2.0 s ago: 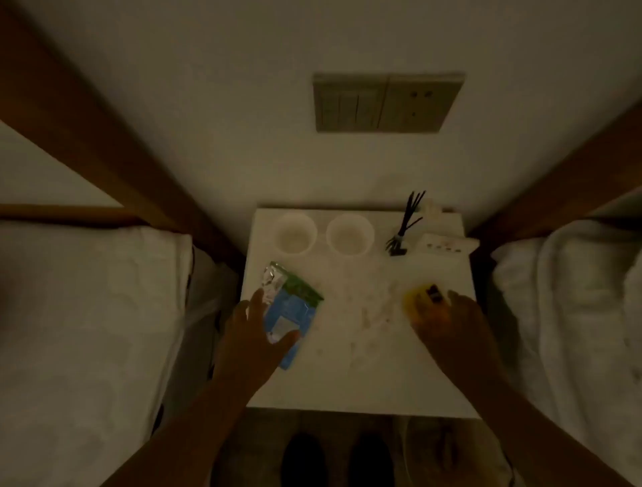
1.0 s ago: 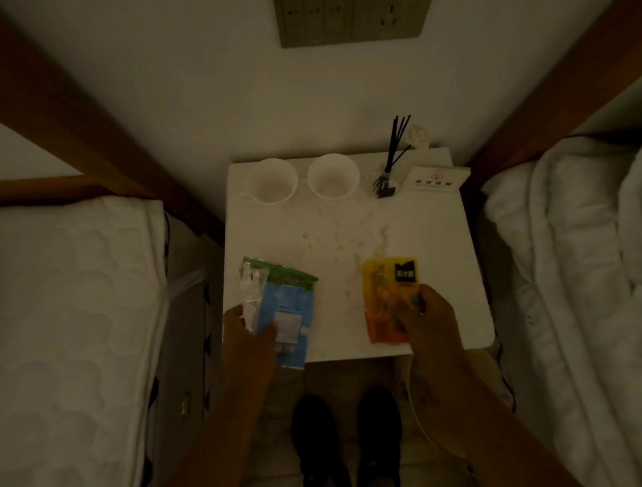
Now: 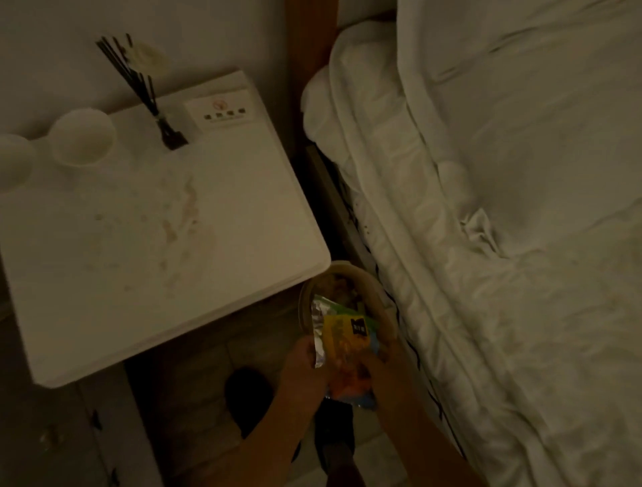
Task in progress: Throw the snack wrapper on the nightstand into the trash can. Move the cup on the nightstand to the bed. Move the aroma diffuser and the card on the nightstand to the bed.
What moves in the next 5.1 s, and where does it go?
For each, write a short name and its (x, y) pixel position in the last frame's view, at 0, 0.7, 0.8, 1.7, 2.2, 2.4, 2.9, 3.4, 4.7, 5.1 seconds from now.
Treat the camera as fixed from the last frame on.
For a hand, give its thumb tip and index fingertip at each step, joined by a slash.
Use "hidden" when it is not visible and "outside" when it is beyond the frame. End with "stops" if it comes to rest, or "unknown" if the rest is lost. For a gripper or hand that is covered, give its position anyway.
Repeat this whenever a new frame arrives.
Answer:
blue and green snack wrapper: (326, 326) (343, 333) (333, 323) hidden hidden hidden hidden hidden hidden hidden
white cup: (12, 163) (12, 163) (12, 163) (12, 163) (12, 163) (12, 163) (15, 171) outside outside outside
white cup: (82, 139) (82, 139) (82, 139) (82, 139) (82, 139) (82, 139) (76, 142) outside outside outside
left hand: (338, 357)/(335, 345) (331, 335)/(333, 337) (322, 334)/(326, 334) outside outside outside (57, 179)/(0, 137) outside outside outside
right hand: (355, 346)/(370, 328) (367, 333)/(356, 340) (363, 331)/(352, 337) outside outside outside (74, 176)/(54, 121) outside outside outside

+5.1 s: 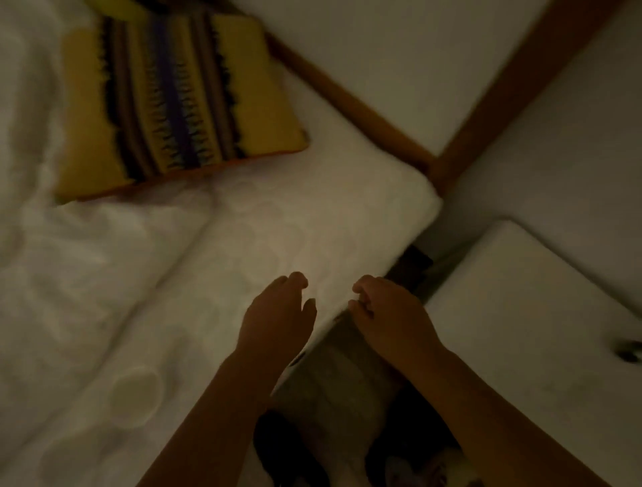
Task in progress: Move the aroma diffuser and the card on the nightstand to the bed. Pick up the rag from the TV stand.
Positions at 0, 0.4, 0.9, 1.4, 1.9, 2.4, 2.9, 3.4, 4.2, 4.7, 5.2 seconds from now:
reed aroma diffuser with white flower: (629, 351) (629, 351) (629, 351) (622, 350) (504, 281) (267, 288) (218, 335) (207, 337) hidden hidden hidden
white no-smoking card: outside outside outside outside (596, 298) (326, 249) (246, 296) (239, 287) hidden hidden hidden
left hand: (314, 293)/(306, 278) (551, 291)/(543, 281) outside (632, 360)/(635, 334) (522, 291)/(508, 265) (288, 290)/(266, 275) (233, 337)/(212, 319) (212, 364)/(197, 350) unknown
right hand: (349, 298)/(353, 291) (595, 345)/(591, 339) outside outside (593, 310)/(597, 299) (336, 253)/(330, 244) (261, 295)/(254, 287) (274, 308)/(280, 297) unknown

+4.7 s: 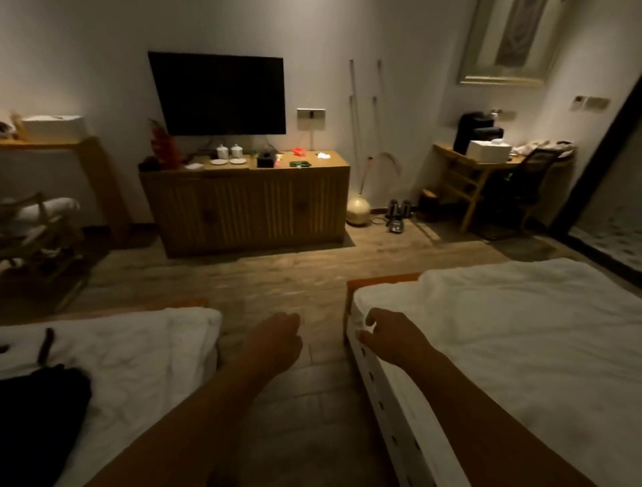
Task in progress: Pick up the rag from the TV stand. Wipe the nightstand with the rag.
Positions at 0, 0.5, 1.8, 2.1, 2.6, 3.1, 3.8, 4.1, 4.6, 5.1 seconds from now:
green rag: (299, 164) (299, 164) (299, 164) (299, 164) (301, 164) (302, 171) (321, 180) (302, 198) (293, 249) (293, 347)
left hand: (298, 332)/(297, 322) (280, 243)/(279, 238) (293, 159)/(293, 160) (298, 153)/(298, 154) (296, 158)/(296, 158) (303, 164)/(301, 167) (320, 171)/(320, 173) (304, 185)/(305, 188) (301, 235)/(300, 242) (307, 328)/(306, 338)
right hand: (355, 330)/(364, 321) (312, 250)/(319, 247) (303, 160)/(304, 160) (306, 156)/(308, 156) (304, 159)/(305, 159) (307, 164)/(308, 166) (319, 173)/(319, 175) (297, 190)/(300, 195) (288, 233)/(290, 243) (284, 326)/(283, 340)

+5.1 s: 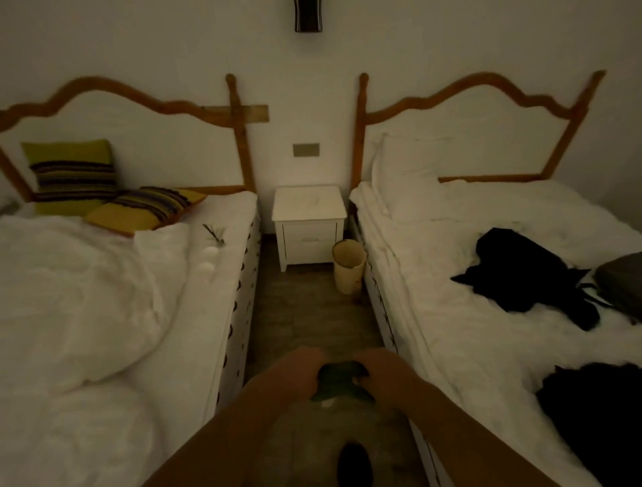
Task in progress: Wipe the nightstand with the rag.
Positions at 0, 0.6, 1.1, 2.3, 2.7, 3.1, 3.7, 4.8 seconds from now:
green rag: (341, 382) (315, 239) (303, 200) (291, 215) (292, 216) (309, 198) (321, 214) (317, 215)
left hand: (322, 378)/(325, 375) (304, 229)/(307, 231) (293, 191)/(296, 194) (282, 220)/(286, 214) (277, 206)/(280, 205) (286, 207)/(285, 203) stops
right hand: (354, 375)/(354, 371) (323, 228)/(323, 232) (309, 192)/(308, 195) (296, 211)/(296, 211) (283, 214)/(281, 211) (300, 197)/(303, 192) (312, 212)/(318, 207) (307, 214)/(313, 210)

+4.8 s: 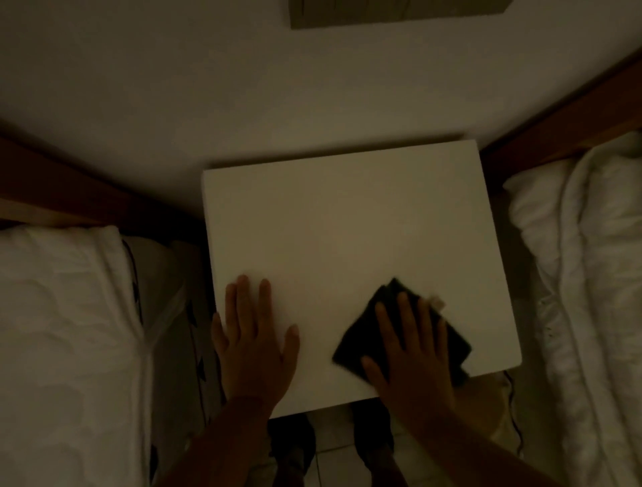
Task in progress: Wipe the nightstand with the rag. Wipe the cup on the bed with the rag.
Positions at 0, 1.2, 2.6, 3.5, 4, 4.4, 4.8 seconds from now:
green rag: (399, 336) (383, 347) outside outside outside outside outside
left hand: (289, 324)/(261, 284) (277, 321)/(257, 284) outside outside outside outside outside
right hand: (365, 356)/(384, 308) (350, 370)/(353, 322) outside outside outside outside outside

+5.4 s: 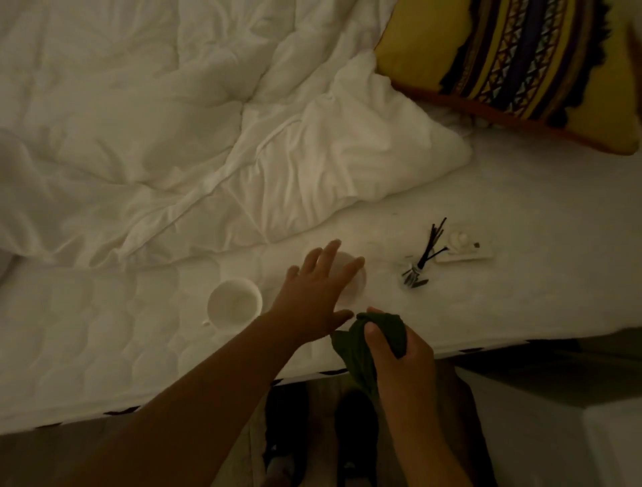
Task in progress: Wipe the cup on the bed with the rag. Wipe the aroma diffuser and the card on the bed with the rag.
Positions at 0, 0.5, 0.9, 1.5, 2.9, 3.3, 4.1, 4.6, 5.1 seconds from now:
white cup: (345, 277) (338, 291) (331, 324) (328, 359) (318, 283) stops
green rag: (367, 346) (368, 329) (372, 328) (364, 326) (445, 339) (463, 322) (448, 278) (450, 296) (424, 308)
left hand: (352, 313)/(359, 251) (360, 273)/(348, 271) (356, 278)/(360, 285) (329, 302)/(339, 307) (432, 284)/(417, 252) (432, 267)/(425, 256) (434, 265)/(437, 255) (439, 276)/(443, 267) (418, 265)/(420, 255)
right hand: (365, 322)/(370, 308) (356, 312)/(367, 285) (368, 279)/(351, 273) (341, 279)/(323, 284) (453, 315)/(447, 323) (472, 299)/(467, 304) (443, 223)/(438, 237) (447, 249)/(438, 256) (427, 280)/(425, 289)

